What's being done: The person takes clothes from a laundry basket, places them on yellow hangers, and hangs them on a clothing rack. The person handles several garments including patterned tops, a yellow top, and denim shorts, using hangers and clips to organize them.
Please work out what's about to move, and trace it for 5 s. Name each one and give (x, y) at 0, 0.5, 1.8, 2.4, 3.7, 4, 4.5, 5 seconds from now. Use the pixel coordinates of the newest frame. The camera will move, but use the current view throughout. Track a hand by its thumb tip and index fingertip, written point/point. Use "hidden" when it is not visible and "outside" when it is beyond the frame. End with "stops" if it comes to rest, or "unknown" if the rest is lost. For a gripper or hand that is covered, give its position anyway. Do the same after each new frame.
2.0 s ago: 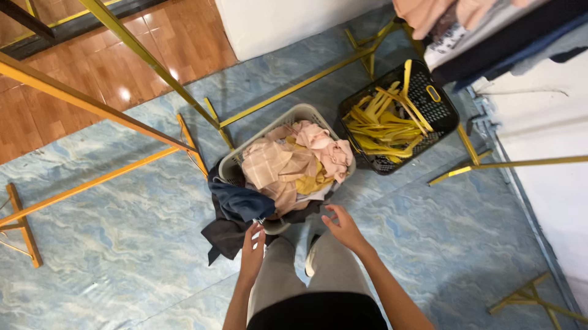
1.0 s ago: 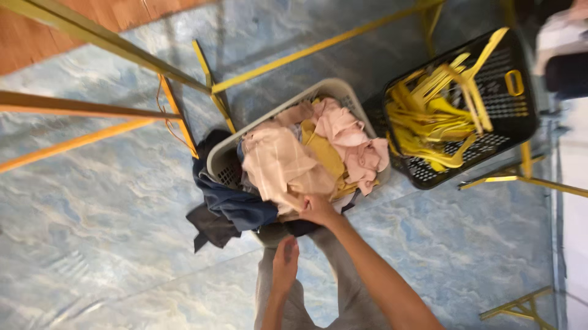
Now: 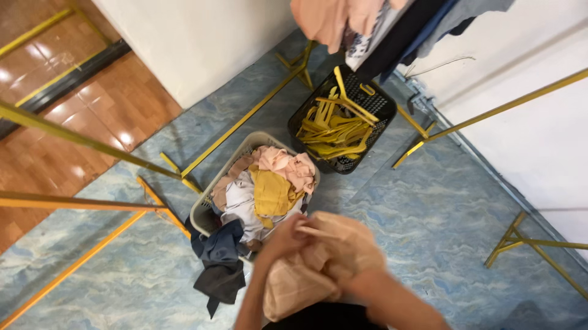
beige checked short-sleeve shirt: (322, 261) (345, 217) (336, 174) (332, 167) (321, 142) (317, 146) (320, 117) (362, 131)
yellow hanger: (358, 149) (358, 149) (358, 149) (358, 149) (375, 140) (414, 142) (383, 137) (344, 122)
left hand: (308, 240)/(308, 222) (397, 250)/(413, 237) (341, 179)/(347, 175) (342, 177)/(345, 176) (359, 143)/(361, 135) (319, 124)/(323, 121) (391, 127)/(402, 111) (360, 122)/(372, 102)
right hand: (339, 279)/(336, 256) (376, 241)/(368, 224) (367, 185)/(364, 184) (357, 179)/(355, 173) (378, 144)/(369, 128) (405, 142)/(400, 137) (377, 143)/(372, 140) (380, 141)/(378, 119)

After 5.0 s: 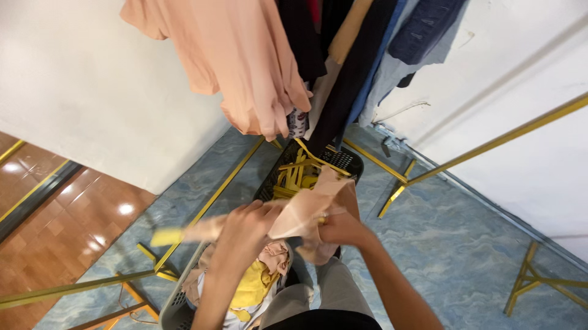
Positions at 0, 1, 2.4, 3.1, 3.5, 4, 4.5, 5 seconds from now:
beige checked short-sleeve shirt: (299, 213) (250, 235) (351, 298) (295, 326) outside outside (153, 305) (197, 173)
yellow hanger: (262, 223) (246, 224) (326, 302) outside outside outside (124, 271) (149, 82)
left hand: (267, 232)/(277, 208) (209, 260)/(208, 250) (315, 326)/(312, 319) outside outside outside/(104, 298) (102, 274)/(98, 253) (102, 136)/(97, 113)
right hand: (310, 232)/(305, 206) (317, 189)/(312, 199) (362, 303)/(361, 294) outside outside/(241, 311) (253, 326)/(257, 301) (212, 278)/(225, 240) (266, 135)/(288, 123)

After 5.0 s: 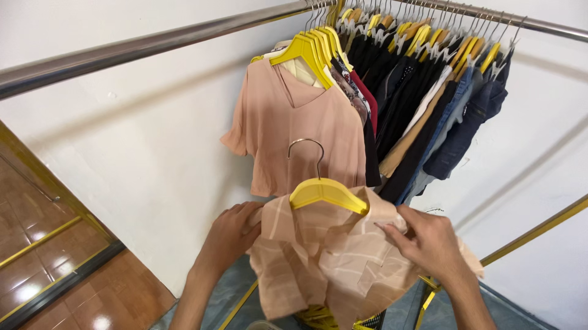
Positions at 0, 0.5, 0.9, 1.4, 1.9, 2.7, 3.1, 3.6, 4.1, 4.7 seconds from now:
beige checked short-sleeve shirt: (331, 257) (325, 204) (309, 158) (314, 162) (306, 152) (302, 147) (324, 144) (320, 152) (304, 145) (304, 145)
yellow hanger: (323, 192) (316, 110) (305, 45) (305, 63) (290, 60) (290, 60) (290, 60) (290, 60) (290, 60) hidden
left hand: (259, 225)/(260, 209) (258, 159)/(243, 150) (245, 131)/(241, 134) (296, 142)/(266, 123) (341, 231)/(341, 221) (301, 238)/(304, 236) (286, 201)/(279, 191) (337, 240)/(335, 231) (311, 261)/(313, 260) (284, 274)/(278, 259)
right hand: (383, 228)/(396, 220) (366, 152)/(385, 159) (340, 87)/(365, 94) (343, 111)/(360, 106) (361, 183)/(367, 177) (271, 156)/(268, 141) (311, 251)/(311, 231) (323, 252)/(314, 249) (308, 218)/(307, 221) (300, 263)/(297, 248)

